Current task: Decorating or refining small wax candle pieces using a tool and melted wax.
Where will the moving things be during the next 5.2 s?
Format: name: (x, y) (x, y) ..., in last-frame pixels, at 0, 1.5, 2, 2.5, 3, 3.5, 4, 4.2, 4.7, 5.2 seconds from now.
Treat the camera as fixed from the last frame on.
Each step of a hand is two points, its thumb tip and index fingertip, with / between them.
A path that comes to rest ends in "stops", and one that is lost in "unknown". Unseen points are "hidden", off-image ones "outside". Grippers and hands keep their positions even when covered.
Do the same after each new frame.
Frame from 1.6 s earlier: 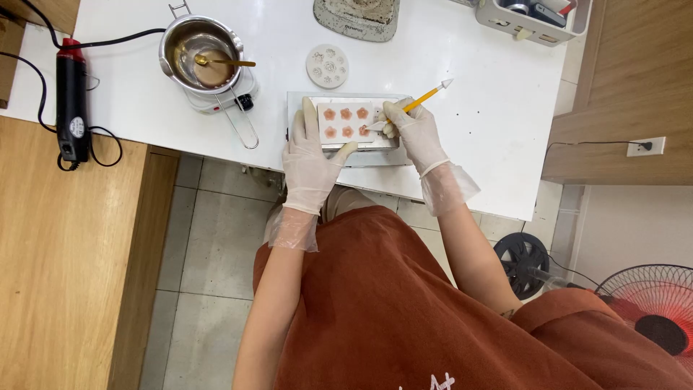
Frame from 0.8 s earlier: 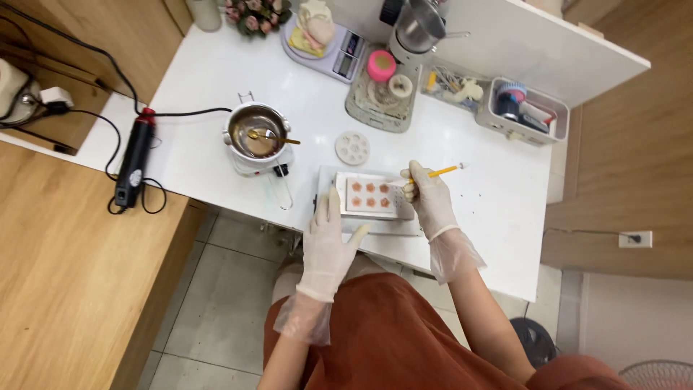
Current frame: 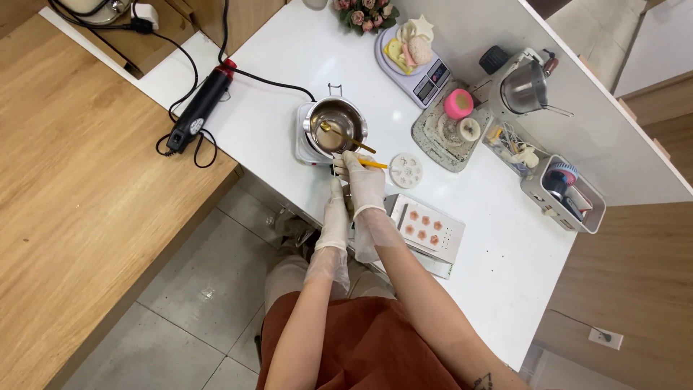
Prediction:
yellow sculpting tool with white tips: (366, 163) (499, 214) (543, 247) (513, 244) (501, 219) (501, 222) (495, 218) stops
left hand: (333, 179)/(355, 186) (330, 178)/(354, 189) (326, 211)/(335, 215) (407, 248)/(403, 242) (436, 251)/(416, 219) (430, 257)/(418, 217) stops
right hand: (346, 154)/(343, 153) (478, 191)/(473, 191) (525, 224)/(519, 227) (497, 229)/(491, 226) (481, 214)/(473, 215) (480, 213)/(474, 216) (476, 213)/(469, 217) stops

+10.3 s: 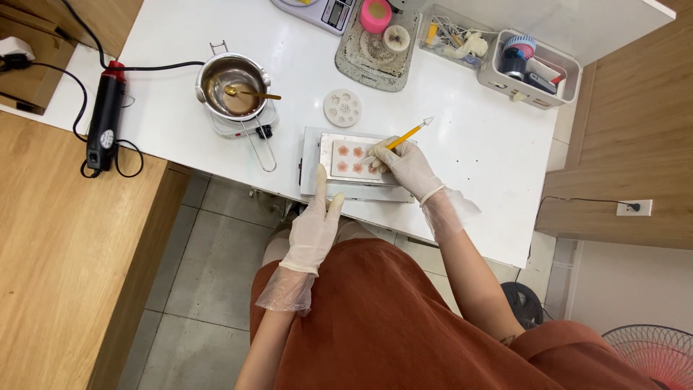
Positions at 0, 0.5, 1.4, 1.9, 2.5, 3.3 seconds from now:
yellow sculpting tool with white tips: (397, 142) (398, 142) (395, 142) (396, 143) (405, 97) (262, 148)
left hand: (341, 199)/(316, 165) (341, 199)/(315, 165) (340, 199)/(313, 165) (339, 200)/(313, 165) (265, 185)/(246, 169) (270, 158)/(297, 149)
right hand: (376, 146)/(371, 156) (378, 148)/(373, 155) (375, 148)/(370, 154) (374, 148)/(371, 156) (373, 94)/(367, 97) (249, 145)/(243, 130)

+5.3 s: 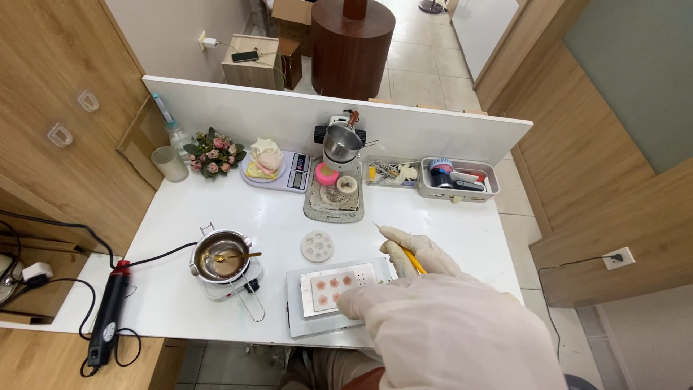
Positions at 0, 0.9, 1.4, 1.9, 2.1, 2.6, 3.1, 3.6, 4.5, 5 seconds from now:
yellow sculpting tool with white tips: (410, 257) (411, 271) (411, 275) (417, 262) (420, 246) (389, 229) (332, 230) (344, 232) (336, 237) (335, 239)
right hand: (400, 315)/(379, 300) (419, 354)/(414, 336) (399, 336)/(382, 308) (394, 251)/(389, 234) (396, 238)/(389, 227) (370, 231)/(369, 234) (322, 234)/(323, 245) (329, 236)/(332, 243) (322, 241)/(327, 250) (322, 243)/(327, 252)

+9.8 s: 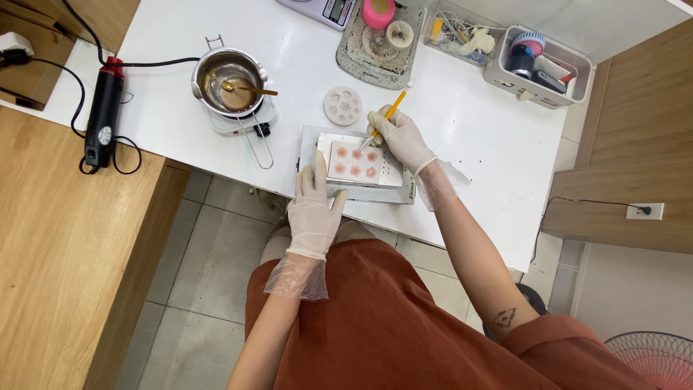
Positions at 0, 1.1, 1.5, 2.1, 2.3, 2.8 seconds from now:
yellow sculpting tool with white tips: (387, 116) (388, 114) (387, 114) (393, 109) (402, 102) (299, 104)
left hand: (347, 195)/(315, 152) (347, 193)/(315, 152) (346, 194)/(314, 151) (346, 197)/(314, 155) (337, 212)/(301, 173) (243, 166)/(266, 161)
right hand: (370, 116)/(374, 129) (372, 113)/(375, 126) (371, 113)/(375, 128) (376, 107)/(377, 119) (386, 96)/(385, 110) (275, 99)/(278, 110)

